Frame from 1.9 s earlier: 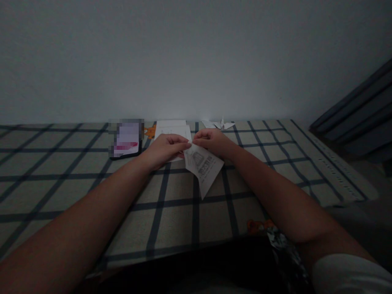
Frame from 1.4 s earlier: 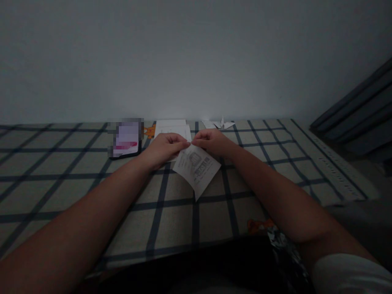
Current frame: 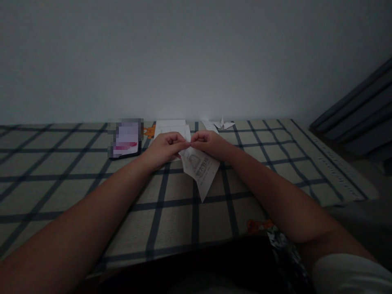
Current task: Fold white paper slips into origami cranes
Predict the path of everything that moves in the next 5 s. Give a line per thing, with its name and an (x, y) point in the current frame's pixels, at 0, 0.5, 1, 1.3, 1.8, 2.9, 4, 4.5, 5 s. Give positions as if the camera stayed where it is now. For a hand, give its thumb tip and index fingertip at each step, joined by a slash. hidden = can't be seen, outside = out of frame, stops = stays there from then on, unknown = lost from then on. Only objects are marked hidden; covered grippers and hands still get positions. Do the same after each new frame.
white printed paper slip: (200, 168) (194, 159) (188, 149) (173, 139) (187, 143) (195, 156) (191, 157) (186, 166) (185, 171)
left hand: (192, 144)/(184, 147) (185, 138)/(178, 140) (172, 129)/(166, 133) (154, 119)/(149, 124) (170, 125)/(166, 128) (190, 143)/(189, 141) (186, 144)/(186, 144) (185, 147)/(186, 145) (188, 150)/(186, 153)
right hand: (191, 146)/(192, 146) (194, 145)/(195, 147) (198, 144)/(199, 146) (202, 140)/(204, 141) (196, 135)/(198, 139) (196, 136)/(194, 127) (197, 133)/(201, 138) (190, 144)/(197, 145) (195, 143)/(200, 145)

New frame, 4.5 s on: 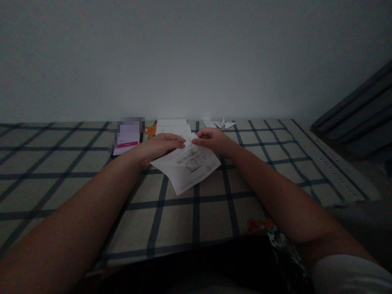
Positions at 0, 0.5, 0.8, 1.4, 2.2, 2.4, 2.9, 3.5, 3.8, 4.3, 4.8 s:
white printed paper slip: (187, 165) (186, 170) (187, 173) (188, 173) (188, 170) (188, 170) (188, 170) (187, 173) (186, 175) stops
left hand: (186, 146)/(187, 145) (189, 149)/(187, 152) (191, 150)/(189, 152) (190, 149)/(189, 153) (189, 145)/(188, 149) (189, 145)/(187, 148) (190, 144)/(187, 149) (188, 147)/(187, 151) (189, 149)/(187, 154) stops
right hand: (191, 143)/(198, 144) (196, 142)/(201, 145) (193, 146)/(198, 150) (193, 147)/(196, 150) (193, 146)/(194, 148) (192, 145)/(194, 147) (192, 145)/(196, 147) (193, 146)/(194, 148) (192, 150)/(192, 150) stops

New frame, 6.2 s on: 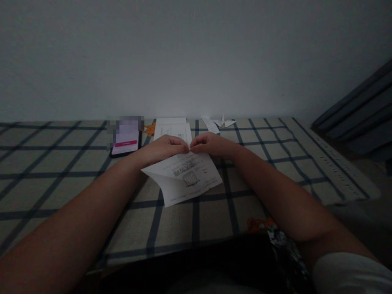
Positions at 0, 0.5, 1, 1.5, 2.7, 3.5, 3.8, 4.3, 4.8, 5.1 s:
white printed paper slip: (183, 176) (184, 176) (185, 176) (184, 176) (184, 170) (187, 156) (192, 149) (190, 143) (178, 129) (180, 129)
left hand: (187, 153)/(186, 157) (187, 151)/(187, 155) (189, 150)/(188, 154) (188, 152)/(187, 156) (188, 152)/(187, 153) (176, 123)/(185, 138) (184, 142)/(184, 140) (168, 117)/(184, 126) (171, 125)/(175, 119) (173, 129)/(176, 122)
right hand: (190, 151)/(190, 153) (190, 150)/(190, 151) (191, 148)/(190, 149) (190, 151)/(189, 151) (191, 148)/(191, 149) (195, 138)/(197, 138) (198, 132)/(202, 134) (199, 130)/(199, 131) (201, 133)/(191, 123) (193, 135)/(193, 133)

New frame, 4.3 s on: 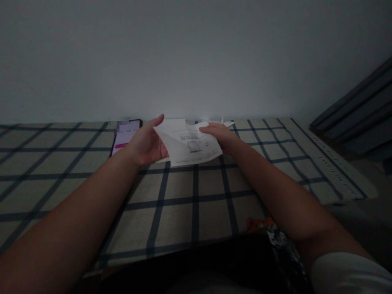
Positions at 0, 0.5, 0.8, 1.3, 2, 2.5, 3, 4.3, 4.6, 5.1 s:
white printed paper slip: (190, 144) (177, 130) (179, 130) (197, 152) (184, 169) (181, 173) (181, 173) (183, 167) (182, 166) (184, 163)
left hand: (168, 118)/(184, 127) (170, 126)/(175, 120) (172, 130)/(175, 123) (180, 135)/(185, 135) (189, 148)/(187, 148) (188, 147)/(187, 147) (188, 147)/(187, 148) (188, 147)/(184, 149) (187, 145)/(184, 148) (188, 148)/(189, 147)
right hand: (199, 131)/(198, 132) (201, 133)/(190, 124) (193, 135)/(193, 134) (194, 138)/(190, 138) (190, 144)/(191, 144) (190, 145)/(190, 145) (189, 146)/(190, 146) (190, 147)/(191, 145) (191, 145)/(194, 144) (192, 146)/(190, 143)

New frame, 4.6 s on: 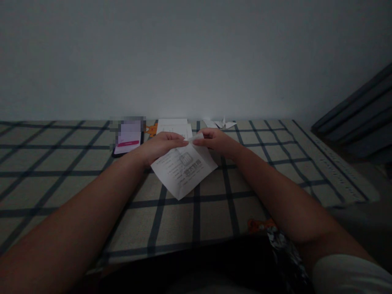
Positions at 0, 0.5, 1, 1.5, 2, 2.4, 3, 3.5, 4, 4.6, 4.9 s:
white printed paper slip: (184, 166) (186, 162) (188, 161) (185, 161) (183, 156) (190, 143) (192, 135) (192, 138) (191, 136) (187, 128) (188, 129)
left hand: (189, 145)/(186, 148) (191, 147)/(192, 147) (189, 149)/(192, 146) (189, 149)/(189, 148) (190, 145)/(188, 144) (186, 134)/(187, 128) (188, 138)/(191, 130) (187, 138)/(188, 130) unknown
right hand: (193, 144)/(197, 144) (194, 145)/(192, 143) (192, 144)/(194, 143) (192, 144)/(196, 143) (193, 149)/(191, 146) (198, 135)/(195, 131) (196, 133)/(193, 131) (196, 138)/(196, 135) (201, 133)/(194, 130) (200, 126)/(200, 121) (194, 132)/(197, 133)

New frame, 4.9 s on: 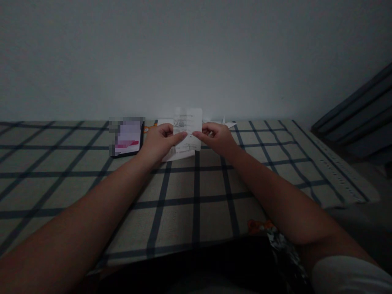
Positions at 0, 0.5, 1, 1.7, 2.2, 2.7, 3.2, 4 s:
white printed paper slip: (187, 130) (192, 129) (189, 133) (187, 136) (189, 135) (188, 134) (188, 137) (188, 139)
left hand: (189, 134)/(183, 135) (189, 134)/(189, 132) (188, 131)/(189, 126) (162, 109)/(192, 121) (175, 116)/(190, 122) (188, 133)/(188, 124) (189, 137)/(192, 129) (189, 139)/(190, 128)
right hand: (194, 133)/(197, 134) (195, 134)/(193, 131) (202, 132)/(195, 133) (209, 132)/(197, 133) (209, 131)/(199, 130) (197, 134)/(193, 118) (195, 136)/(194, 117) (196, 137)/(193, 127)

